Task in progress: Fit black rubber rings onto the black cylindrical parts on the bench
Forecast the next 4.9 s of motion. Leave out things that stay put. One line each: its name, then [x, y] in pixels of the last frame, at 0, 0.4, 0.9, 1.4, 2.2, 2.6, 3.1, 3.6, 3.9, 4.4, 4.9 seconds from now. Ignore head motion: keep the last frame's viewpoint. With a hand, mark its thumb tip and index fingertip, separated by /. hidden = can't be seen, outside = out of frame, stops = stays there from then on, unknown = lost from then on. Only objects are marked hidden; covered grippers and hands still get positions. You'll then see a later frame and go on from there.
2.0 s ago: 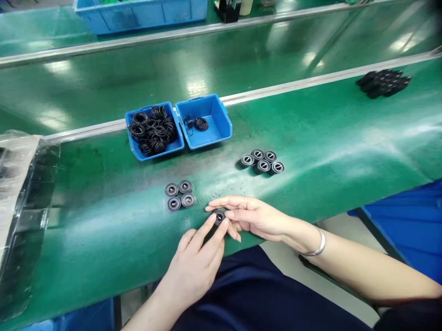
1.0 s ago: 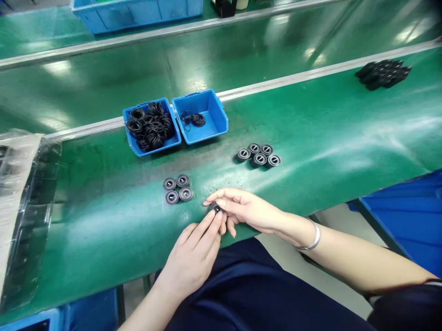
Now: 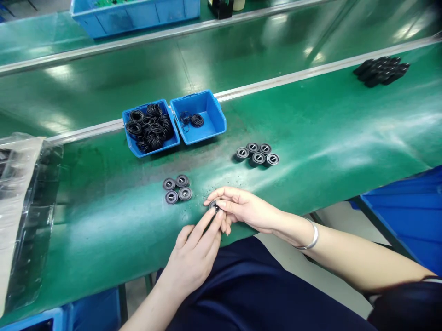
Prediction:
black cylindrical part: [214, 207] [215, 208] [205, 186] [192, 179] stops
black cylindrical part: [242, 154] [242, 154] [242, 154] [239, 154] [210, 205] [210, 206] [212, 204] [214, 206] [213, 206] [217, 209] [217, 208]
left hand: [214, 242]/[224, 230] [209, 242]/[221, 228] [206, 216]/[212, 205] [202, 217]/[211, 208] [206, 223]/[211, 212] [199, 230]/[206, 222] [207, 236]/[216, 225] [205, 237]/[215, 226] [205, 237]/[216, 228] [213, 242]/[222, 232] [211, 241]/[222, 229]
right hand: [215, 204]/[209, 204] [217, 200]/[207, 202] [221, 192]/[214, 184] [240, 171]/[233, 156] [214, 212]/[219, 216] [213, 202]/[219, 207] [211, 203]/[214, 201] [205, 202]/[205, 203] [215, 200]/[206, 201] [218, 205]/[204, 205] [219, 206]/[205, 204]

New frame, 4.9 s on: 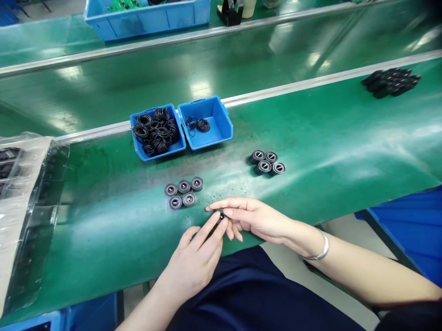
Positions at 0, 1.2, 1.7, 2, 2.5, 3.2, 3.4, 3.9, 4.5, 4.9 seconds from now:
black cylindrical part: [221, 215] [218, 214] [218, 214] [219, 215] [219, 216] [219, 214] [218, 213] [217, 212] [208, 198] [202, 197]
left hand: [214, 250]/[225, 237] [213, 250]/[224, 238] [216, 249]/[227, 233] [213, 248]/[227, 233] [213, 251]/[225, 235] [210, 251]/[223, 235] [207, 251]/[222, 235] [208, 251]/[223, 234] [202, 236]/[215, 219] [197, 230]/[209, 216]
right hand: [224, 214]/[209, 211] [220, 210]/[211, 210] [218, 208]/[211, 210] [219, 203]/[211, 203] [219, 202]/[215, 203] [219, 209]/[213, 206] [217, 209]/[215, 206] [218, 211]/[213, 206] [218, 196]/[215, 185] [217, 198]/[212, 189]

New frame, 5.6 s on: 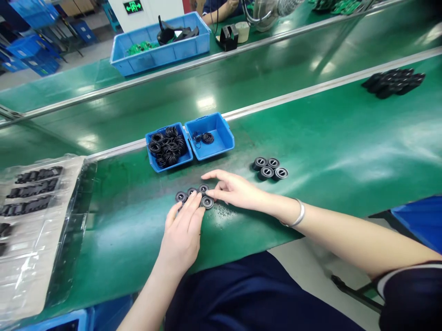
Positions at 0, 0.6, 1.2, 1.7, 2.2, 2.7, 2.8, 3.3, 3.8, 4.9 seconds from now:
left hand: [191, 221]/[205, 209] [194, 218]/[207, 206] [197, 219]/[209, 206] [200, 219]/[210, 207] [200, 217]/[210, 204] [202, 216]/[213, 204] [197, 216]/[208, 205] [177, 236]/[186, 223] [198, 241]/[210, 228] [201, 236]/[216, 223]
right hand: [208, 194]/[204, 180] [205, 190]/[199, 185] [205, 190]/[200, 185] [205, 188]/[201, 186] [206, 183]/[200, 185] [205, 187]/[200, 185] [205, 187]/[200, 185] [207, 186]/[197, 184] [207, 187]/[199, 185] [199, 187]/[187, 184]

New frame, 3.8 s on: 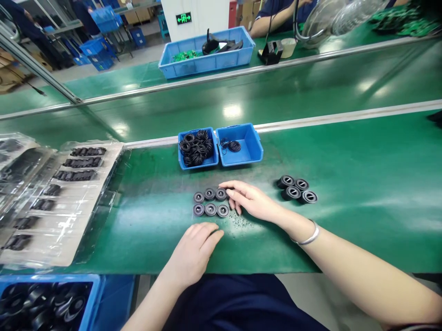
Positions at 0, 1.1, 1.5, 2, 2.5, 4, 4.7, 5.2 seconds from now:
black cylindrical part: [292, 193] [292, 193] [292, 193] [292, 193] [291, 192] [244, 215] [242, 216] [242, 224]
left hand: [210, 242]/[223, 234] [212, 239]/[230, 230] [211, 236]/[229, 227] [212, 239]/[226, 231] [218, 237]/[216, 247] [238, 243]/[248, 237] [237, 242]/[246, 236] [234, 253]/[244, 246]
right hand: [228, 192]/[220, 189] [221, 191]/[210, 185] [221, 191]/[210, 189] [228, 189]/[219, 183] [293, 201]/[285, 199] [249, 212]/[253, 218] [247, 214]/[251, 218] [238, 220]/[240, 219]

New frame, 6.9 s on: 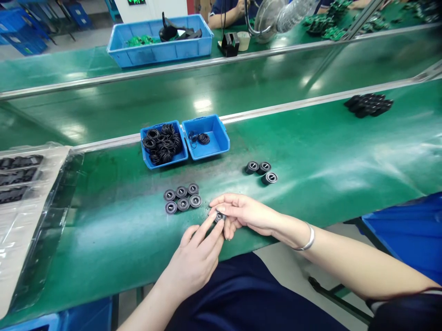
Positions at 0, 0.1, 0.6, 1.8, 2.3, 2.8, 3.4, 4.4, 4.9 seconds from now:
right hand: [218, 208]/[212, 207] [219, 204]/[213, 205] [217, 206]/[213, 208] [218, 210]/[211, 213] [228, 211]/[217, 206] [219, 209]/[216, 211] stops

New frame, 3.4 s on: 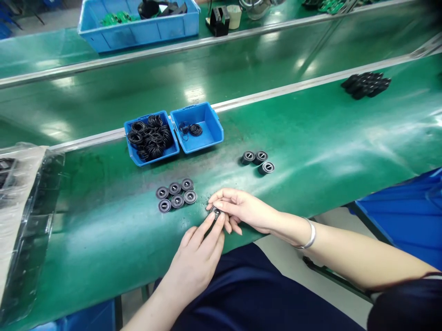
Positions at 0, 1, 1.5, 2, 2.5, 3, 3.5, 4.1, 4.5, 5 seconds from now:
right hand: [214, 202]/[211, 207] [214, 206]/[213, 208] [214, 204]/[213, 208] [209, 207]/[211, 208] [214, 207]/[212, 210] [216, 207]/[212, 210] [220, 213]/[211, 207] [222, 220]/[210, 206] [223, 210]/[210, 206] [221, 210]/[211, 207]

